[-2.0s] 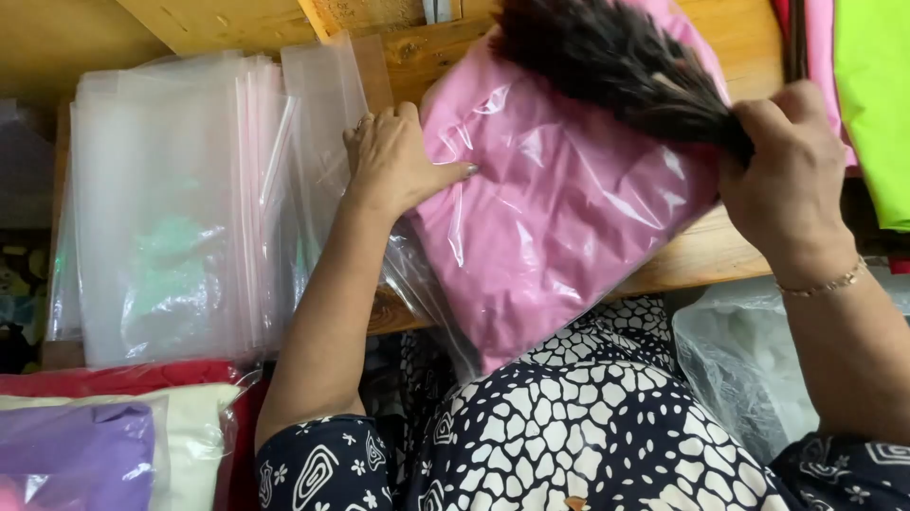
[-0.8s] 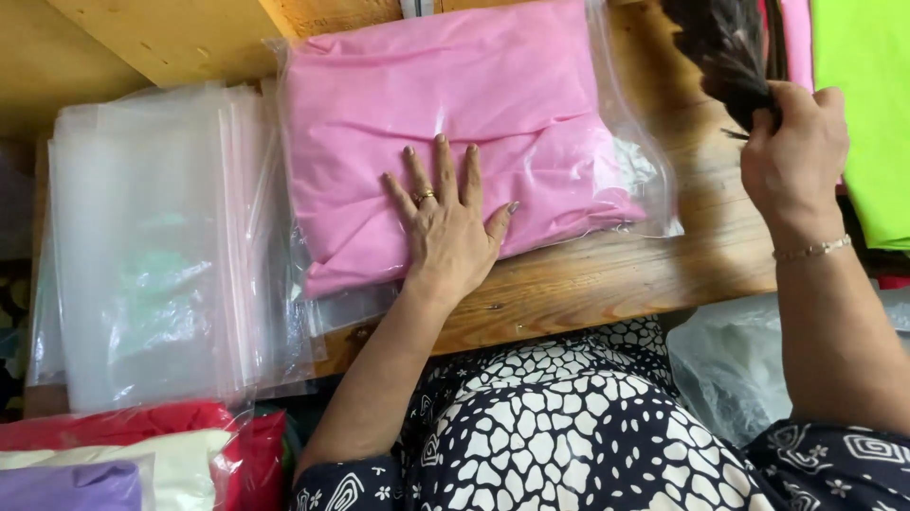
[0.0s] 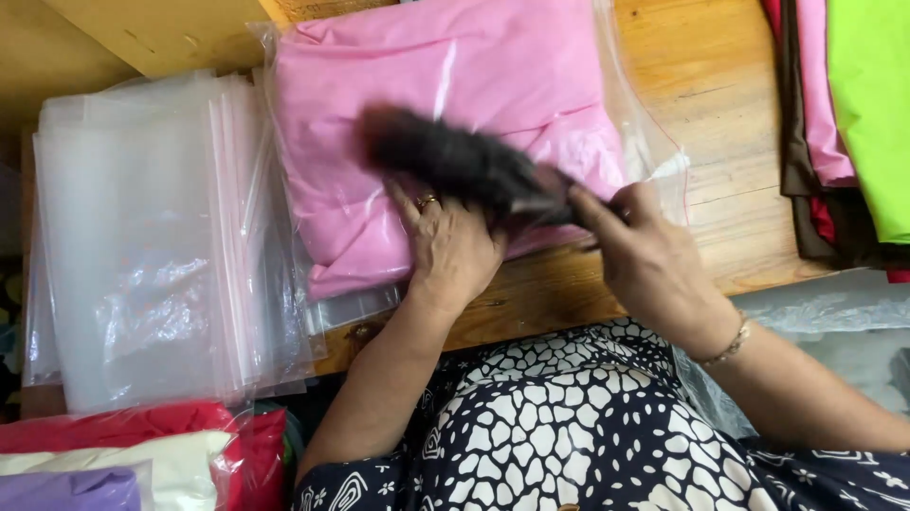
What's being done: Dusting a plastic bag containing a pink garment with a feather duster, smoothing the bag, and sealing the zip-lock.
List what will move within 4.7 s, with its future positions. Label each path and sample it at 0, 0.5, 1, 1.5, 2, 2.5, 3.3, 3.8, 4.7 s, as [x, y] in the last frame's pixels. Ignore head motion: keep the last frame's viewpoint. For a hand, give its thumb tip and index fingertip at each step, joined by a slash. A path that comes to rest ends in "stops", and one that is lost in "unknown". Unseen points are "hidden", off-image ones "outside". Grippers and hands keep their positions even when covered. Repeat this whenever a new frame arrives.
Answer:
pink garment in clear zip-lock bag: [448, 135] [453, 149] [474, 174] [476, 161] [475, 158] [482, 159] [489, 177] [560, 124] [541, 177]
dark feather duster: [476, 168] [573, 73] [709, 57] [720, 82] [647, 83] [766, 104] stops
left hand: [506, 219]/[475, 209] [540, 225]/[494, 162] [552, 213]/[494, 141] [512, 134]/[446, 79] [483, 141]/[437, 71] [520, 145]/[489, 96] [648, 174]/[565, 183] [552, 58]/[578, 15] [382, 174]/[333, 146]
right hand: [609, 225]/[571, 186] [668, 181]/[648, 130] [748, 122]/[755, 117] [736, 156]/[749, 167] [678, 164]/[679, 162] [655, 179]/[704, 208] [608, 209]/[605, 189] [687, 131]/[636, 143] [732, 144]/[748, 117]

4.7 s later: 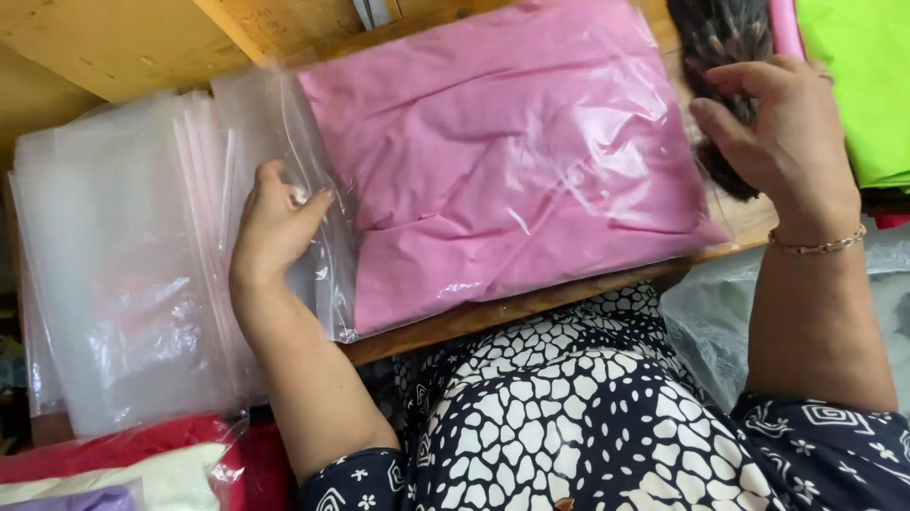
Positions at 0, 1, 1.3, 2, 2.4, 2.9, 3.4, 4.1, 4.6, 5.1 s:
pink garment in clear zip-lock bag: [500, 168] [479, 155] [488, 156] [480, 158] [498, 157] [494, 151] [488, 165] [495, 151] [488, 163] [495, 158]
dark feather duster: [722, 64] [578, 106] [518, 124] [706, 26] [482, 99] [469, 153] [585, 46] [428, 133] [708, 29] [479, 96]
left hand: [329, 188]/[278, 163] [498, 176]/[458, 114] [500, 179]/[457, 119] [477, 185]/[397, 125] [492, 183]/[433, 122] [483, 189]/[432, 171] [498, 191]/[430, 129] [461, 200]/[381, 133] [469, 200]/[388, 134] [461, 202]/[382, 128]
right hand: [696, 110]/[712, 77] [633, 188]/[581, 144] [561, 201]/[518, 163] [709, 103]/[715, 68] [557, 195]/[562, 149] [593, 259]/[555, 209] [622, 212]/[637, 135] [540, 249]/[509, 199] [711, 122]/[725, 71] [566, 201]/[555, 151]

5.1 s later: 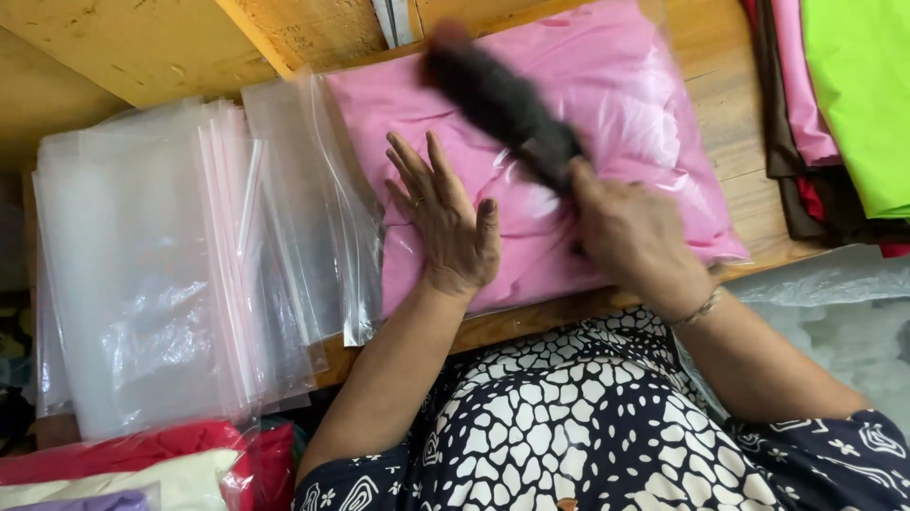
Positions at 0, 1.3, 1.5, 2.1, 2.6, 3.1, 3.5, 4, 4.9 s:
pink garment in clear zip-lock bag: [529, 163] [516, 172] [523, 171] [521, 177] [515, 190] [534, 200] [521, 202] [529, 182] [536, 191]
dark feather duster: [512, 111] [606, 66] [701, 67] [670, 112] [663, 96] [649, 93] [574, 105] [442, 119] [662, 22]
left hand: [496, 201]/[427, 132] [505, 200]/[450, 133] [540, 205]/[488, 163] [509, 251]/[530, 206] [535, 256]/[453, 190] [435, 245]/[495, 219] [505, 223]/[461, 155] [541, 199]/[495, 144] [541, 244]/[525, 168]
right hand: [585, 212]/[577, 165] [653, 166]/[654, 150] [734, 138]/[742, 137] [710, 220]/[710, 182] [717, 179]/[726, 131] [731, 175]/[720, 92] [697, 158]/[684, 128] [584, 177]/[531, 131] [747, 61]/[736, 43]

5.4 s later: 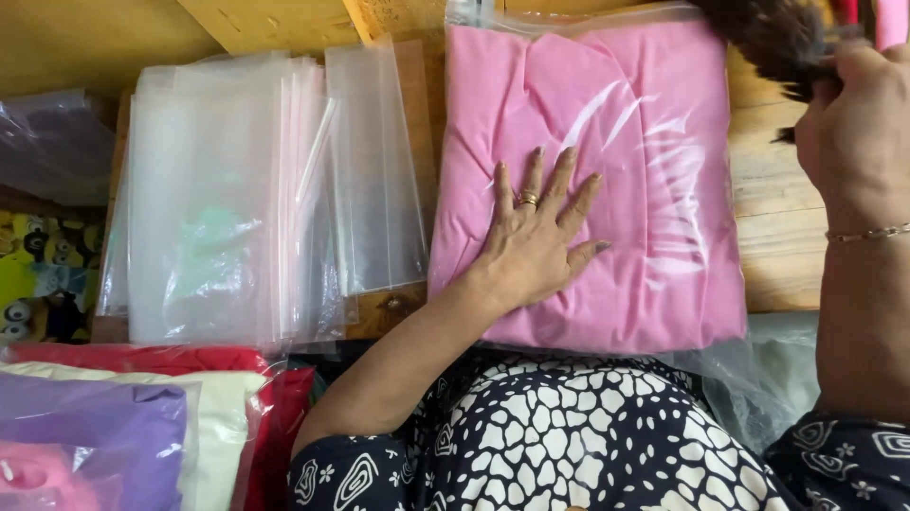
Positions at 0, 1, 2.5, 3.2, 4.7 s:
pink garment in clear zip-lock bag: [587, 182] [584, 183] [584, 179] [577, 187] [519, 168]
dark feather duster: [775, 35] [515, 168] [649, 84] [821, 80] [821, 80]
left hand: [609, 242]/[600, 168] [609, 242]/[601, 169] [614, 205]/[584, 133] [549, 118]/[451, 78] [617, 132]/[585, 66]
right hand: [832, 88]/[832, 82] [623, 166]/[593, 159] [764, 165]/[759, 153] [698, 100]/[737, 104] [692, 157]/[698, 156]

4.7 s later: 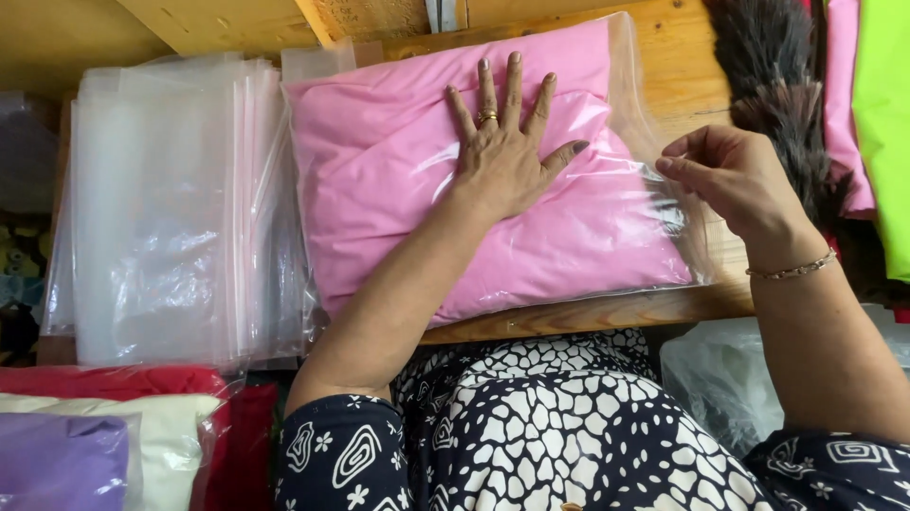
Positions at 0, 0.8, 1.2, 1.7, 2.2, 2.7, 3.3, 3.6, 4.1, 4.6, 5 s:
pink garment in clear zip-lock bag: [483, 177] [477, 175] [485, 175] [482, 178] [485, 180] [488, 180] [490, 179] [497, 186] [506, 181] stops
dark feather duster: [775, 92] [775, 92] [775, 92] [775, 92] [775, 92] [775, 92] [775, 92] [775, 92] [775, 92] [767, 91] [816, 69]
left hand: [580, 141]/[548, 71] [584, 144]/[558, 66] [587, 150]/[571, 77] [588, 157]/[570, 86] [593, 168]/[575, 97] [598, 168]/[570, 86] [591, 128]/[555, 85] [584, 152]/[522, 91] [593, 164]/[540, 91] [590, 174]/[539, 104] [597, 169]/[546, 103]
right hand: [658, 166]/[665, 164] [658, 182]/[623, 144] [647, 150]/[619, 138] [611, 153]/[601, 152] [609, 132]/[605, 145] [623, 107]/[608, 81] [645, 143]/[648, 156] [673, 144]/[695, 187] [667, 162]/[689, 193] [754, 168]/[806, 126] [782, 139]/[798, 65]

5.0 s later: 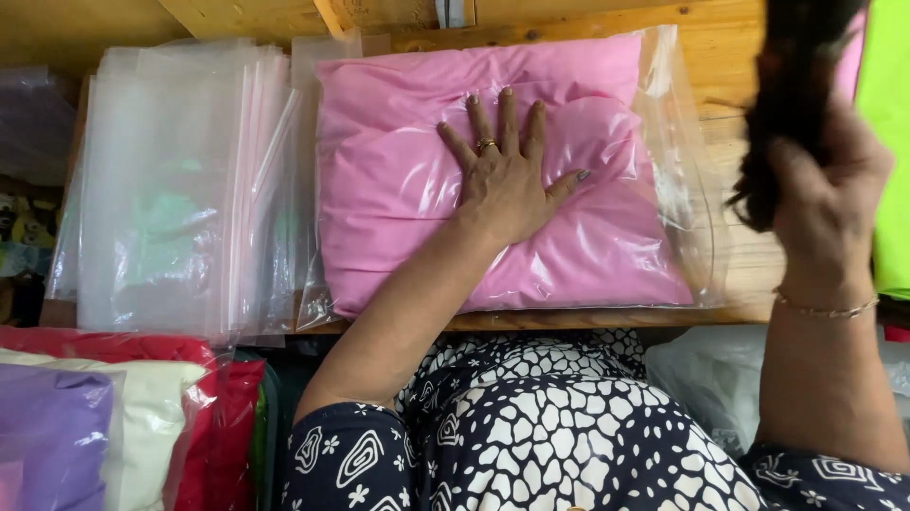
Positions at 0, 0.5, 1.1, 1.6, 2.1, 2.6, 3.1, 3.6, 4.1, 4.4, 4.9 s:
pink garment in clear zip-lock bag: [495, 177] [490, 169] [493, 167] [495, 177] [496, 173] [496, 173] [497, 173] [496, 173] [508, 165] stops
dark feather duster: [796, 71] [408, 323] [384, 278] [289, 407] [297, 434] [300, 334] [568, 139] [533, 144] [601, 90] [665, 76] [711, 71]
left hand: [584, 166]/[538, 100] [579, 167]/[535, 100] [580, 170]/[536, 100] [580, 174]/[536, 105] [581, 177]/[535, 107] [581, 179]/[536, 108] [582, 175]/[522, 191] [583, 169]/[557, 177] [563, 134]/[516, 62] [581, 111]/[553, 134] [604, 160]/[540, 90]
right hand: [767, 143]/[783, 68] [518, 324]/[487, 292] [518, 295]/[492, 268] [433, 379]/[389, 376] [426, 418]/[375, 416] [483, 345]/[443, 281] [650, 209]/[659, 189] [631, 203]/[618, 184] [688, 169]/[687, 145] [755, 158]/[761, 142] [776, 142]/[767, 117]

